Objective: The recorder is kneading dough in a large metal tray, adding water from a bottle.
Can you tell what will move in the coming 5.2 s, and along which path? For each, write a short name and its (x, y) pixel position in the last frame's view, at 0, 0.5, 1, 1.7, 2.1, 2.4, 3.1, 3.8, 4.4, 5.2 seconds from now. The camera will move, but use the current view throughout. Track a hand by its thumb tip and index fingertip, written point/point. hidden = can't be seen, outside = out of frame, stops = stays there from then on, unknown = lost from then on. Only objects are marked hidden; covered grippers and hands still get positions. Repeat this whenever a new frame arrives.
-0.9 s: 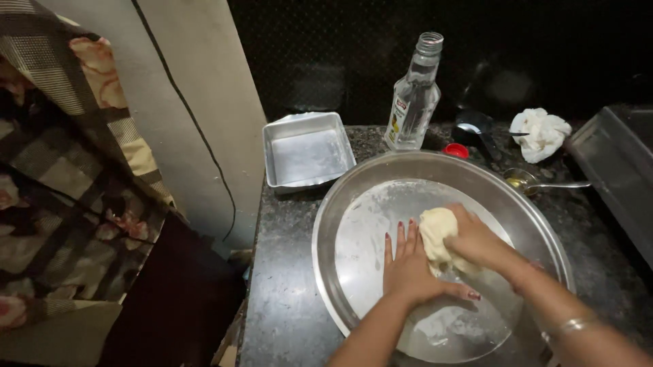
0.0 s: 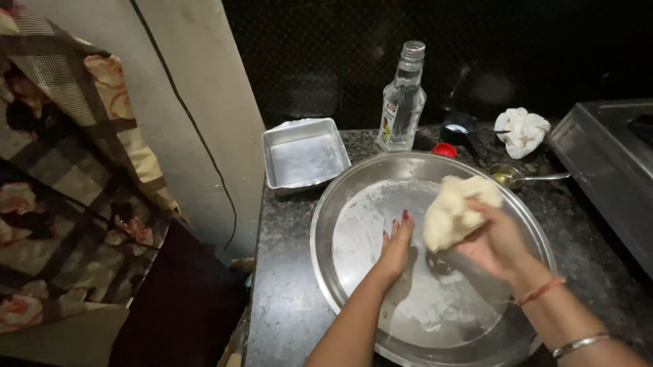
lump of pale dough: (457, 210) (432, 242) (442, 249) (429, 227) (428, 222) (426, 221) (435, 238) (446, 242) (432, 228) (438, 256)
left hand: (410, 229)/(406, 214) (440, 268)/(419, 226) (446, 289)/(402, 217) (438, 250)/(404, 217) (452, 253)/(412, 218) (453, 266)/(415, 224) (458, 271)/(409, 219) (465, 264)/(413, 214) (465, 276)/(408, 217) (445, 234)/(431, 222)
right hand: (469, 201)/(450, 195) (432, 243)/(443, 202) (441, 252)/(438, 223) (418, 232)/(425, 226) (413, 187)/(424, 192) (404, 174)/(416, 183) (435, 237)/(429, 206) (452, 268)/(463, 238) (427, 204)/(429, 193) (450, 272)/(462, 241)

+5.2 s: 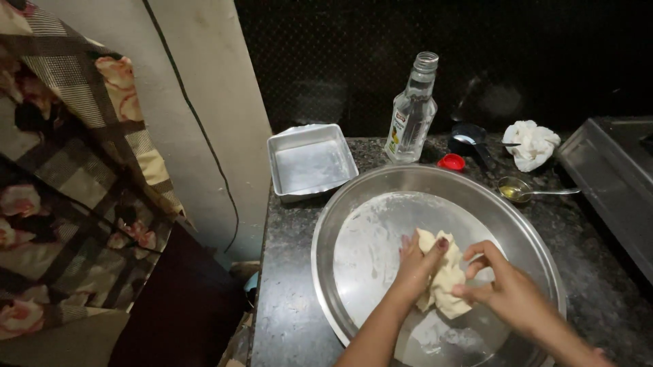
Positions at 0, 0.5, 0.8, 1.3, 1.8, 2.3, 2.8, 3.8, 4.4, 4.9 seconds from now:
lump of pale dough: (444, 274) (411, 289) (425, 301) (419, 258) (437, 271) (454, 259) (445, 258) (446, 264) (452, 273) (444, 266)
left hand: (451, 253)/(436, 239) (372, 227)/(398, 237) (369, 224)/(410, 242) (373, 226)/(413, 241) (381, 230)/(410, 234) (448, 263)/(421, 225) (469, 302)/(420, 236) (469, 288)/(420, 229) (468, 296)/(413, 237) (462, 288)/(414, 234)
right hand: (456, 292)/(469, 260) (430, 317)/(410, 278) (438, 317)/(424, 278) (435, 272)/(449, 231) (432, 257)/(424, 229) (442, 273)/(450, 258) (427, 203)/(439, 208) (441, 240)/(444, 221) (465, 285)/(459, 265) (439, 251)/(438, 216)

